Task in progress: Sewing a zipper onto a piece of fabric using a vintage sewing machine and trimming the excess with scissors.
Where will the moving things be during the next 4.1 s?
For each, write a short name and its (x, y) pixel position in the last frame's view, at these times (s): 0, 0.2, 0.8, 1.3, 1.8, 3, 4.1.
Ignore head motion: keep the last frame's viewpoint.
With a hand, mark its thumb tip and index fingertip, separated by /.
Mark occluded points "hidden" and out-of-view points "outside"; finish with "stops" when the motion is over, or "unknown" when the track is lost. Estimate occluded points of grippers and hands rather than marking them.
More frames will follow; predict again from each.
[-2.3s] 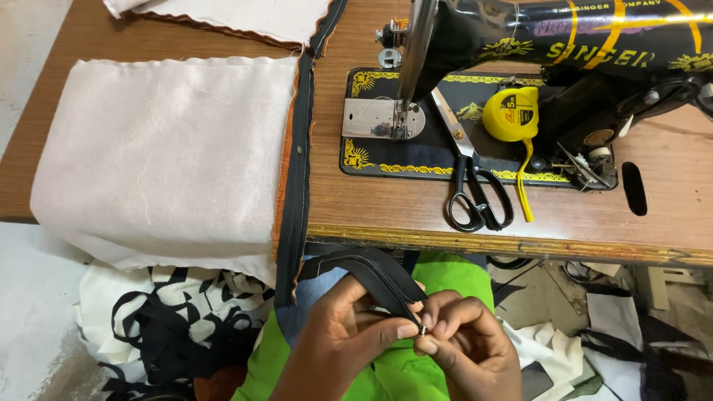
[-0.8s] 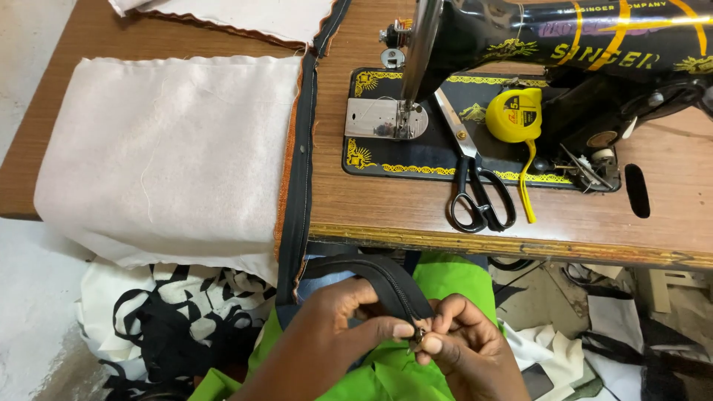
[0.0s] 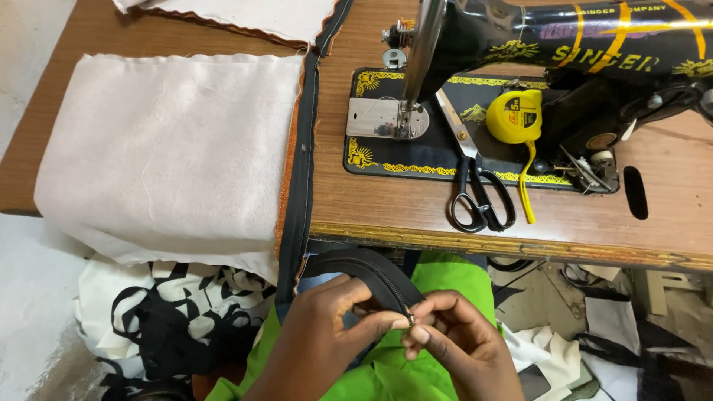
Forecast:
long black zipper strip: (373, 271) (377, 276) (379, 291) (378, 296) (397, 315) (407, 328) (400, 335)
metal zipper slider: (411, 321) (411, 323) (409, 340) (400, 340) (403, 359) (414, 367) (399, 370)
left hand: (403, 319)/(375, 321) (402, 325)/(392, 322) (395, 346)/(382, 340) (389, 341)/(391, 337) (386, 361)/(370, 353) (403, 367)/(385, 366) (388, 360)/(397, 354)
right hand: (416, 328)/(415, 315) (416, 328)/(418, 322) (405, 324)/(413, 320) (407, 331)/(409, 340) (409, 355)/(422, 357) (414, 367)/(426, 380) (395, 361)/(412, 378)

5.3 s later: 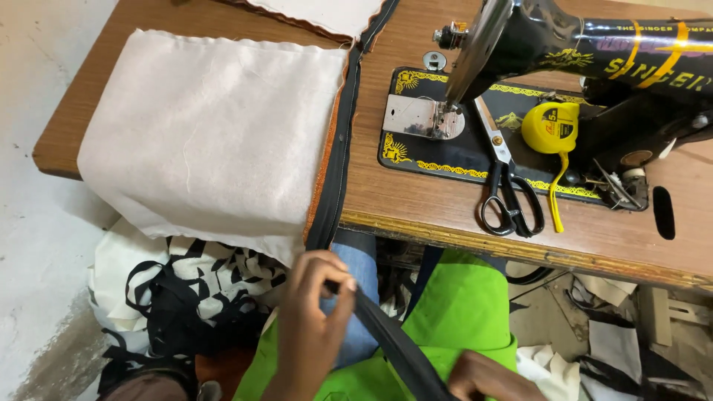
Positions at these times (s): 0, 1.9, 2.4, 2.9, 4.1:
black-handled scissors: (502, 164) hidden (501, 335) (516, 171) (517, 170)
long black zipper strip: (390, 340) (406, 290) (402, 290) (399, 279) (247, 255)
left hand: (349, 281)/(346, 282) (422, 299)/(414, 308) (413, 292)/(411, 303) (419, 289)/(423, 292) (282, 262)/(298, 241)

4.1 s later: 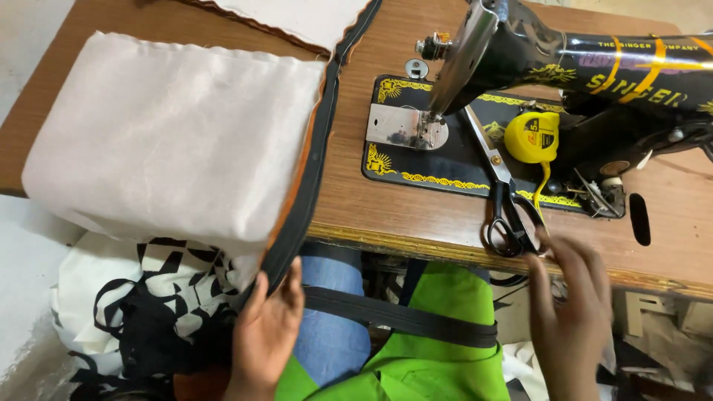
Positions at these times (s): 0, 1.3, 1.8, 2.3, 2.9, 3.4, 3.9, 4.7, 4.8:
black-handled scissors: (501, 182) (252, 247) (299, 260) (539, 220) (527, 166) stops
white and orange fabric panel with zipper: (184, 145) hidden hidden (1, 348) (135, 292) (354, 239) (360, 210) (362, 197) (358, 195)
right hand: (533, 260)/(538, 240) (253, 269)/(273, 292) (307, 305)/(333, 306) (543, 271)/(562, 253) (266, 362)/(267, 355) unknown

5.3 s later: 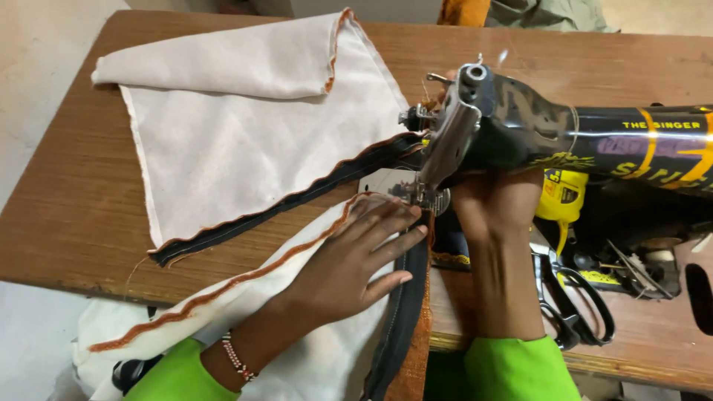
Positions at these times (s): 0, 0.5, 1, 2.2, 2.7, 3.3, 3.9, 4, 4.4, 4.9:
white and orange fabric panel with zipper: (301, 317) (304, 318) (299, 316) (289, 299) (281, 315) (278, 312) (272, 312) (271, 318) stops
white and orange fabric panel with zipper: (256, 128) (256, 128) (256, 128) (256, 128) (256, 128) (256, 128) (115, 152) (96, 159) (66, 328) (66, 328)
left hand: (410, 277)/(425, 230) (415, 256)/(424, 208) (417, 274)/(423, 233) (414, 269)/(424, 237) (417, 266)/(425, 233) (410, 257)/(419, 230) (129, 201)/(109, 191) (105, 212)/(84, 202) (364, 296)/(365, 256) (348, 258)/(350, 205)
right hand: (445, 164)/(456, 158) (460, 161)/(461, 138) (635, 232)/(616, 212) (696, 270)/outside (493, 314)/(483, 306) (416, 308)/(413, 275) (415, 307)/(407, 272) (414, 307)/(407, 272) (445, 376)/(445, 372) outside

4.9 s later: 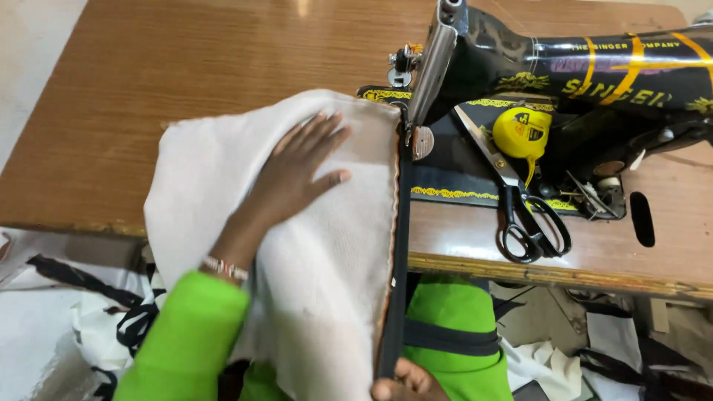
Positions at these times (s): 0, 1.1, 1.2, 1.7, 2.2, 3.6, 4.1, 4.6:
white and orange fabric panel with zipper: (278, 234) (271, 226) (274, 225) (273, 208) (272, 189) (276, 181) (274, 172) (274, 156)
left hand: (350, 176)/(351, 130) (386, 346)/(374, 346) (385, 345)/(376, 348) (413, 247)/(418, 251) (369, 191)/(407, 158) (395, 203)/(407, 167) (392, 180)/(410, 144) (387, 160)/(407, 129)
right hand: (366, 380)/(365, 376) (390, 390)/(388, 391) (415, 332)/(412, 302) (405, 255)/(397, 248) (407, 233)/(396, 230) (419, 198)/(406, 191) (417, 174)/(407, 171) (415, 156)/(408, 151)

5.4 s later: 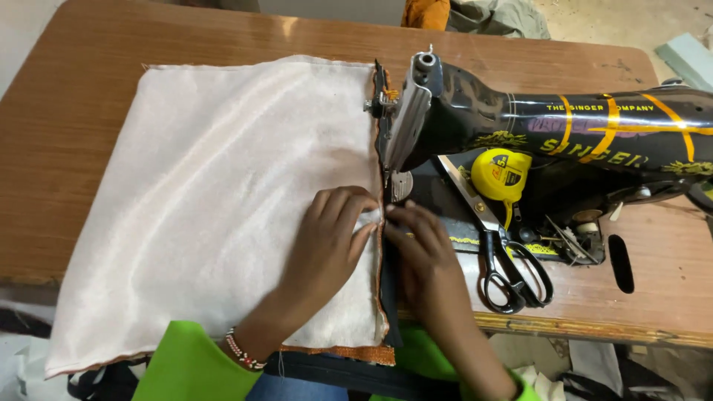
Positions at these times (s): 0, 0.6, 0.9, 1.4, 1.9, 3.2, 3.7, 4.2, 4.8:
white and orange fabric panel with zipper: (234, 209) (232, 206) (229, 202) (228, 190) (236, 179) (233, 163) (241, 139) (240, 125) (233, 105)
left hand: (373, 226)/(379, 203) (352, 238)/(383, 212) (365, 255)/(383, 210) (358, 245)/(385, 208) (366, 235)/(387, 218) (364, 267)/(387, 241) (363, 251)/(385, 231) (368, 223)/(385, 206) (367, 192)/(383, 179)
right hand: (397, 247)/(382, 226) (393, 291)/(379, 270) (393, 293)/(380, 273) (395, 298)/(379, 275) (394, 285)/(387, 273) (394, 269)/(393, 251) (398, 253)/(394, 230) (507, 223)/(518, 210) (623, 207)/(593, 221)

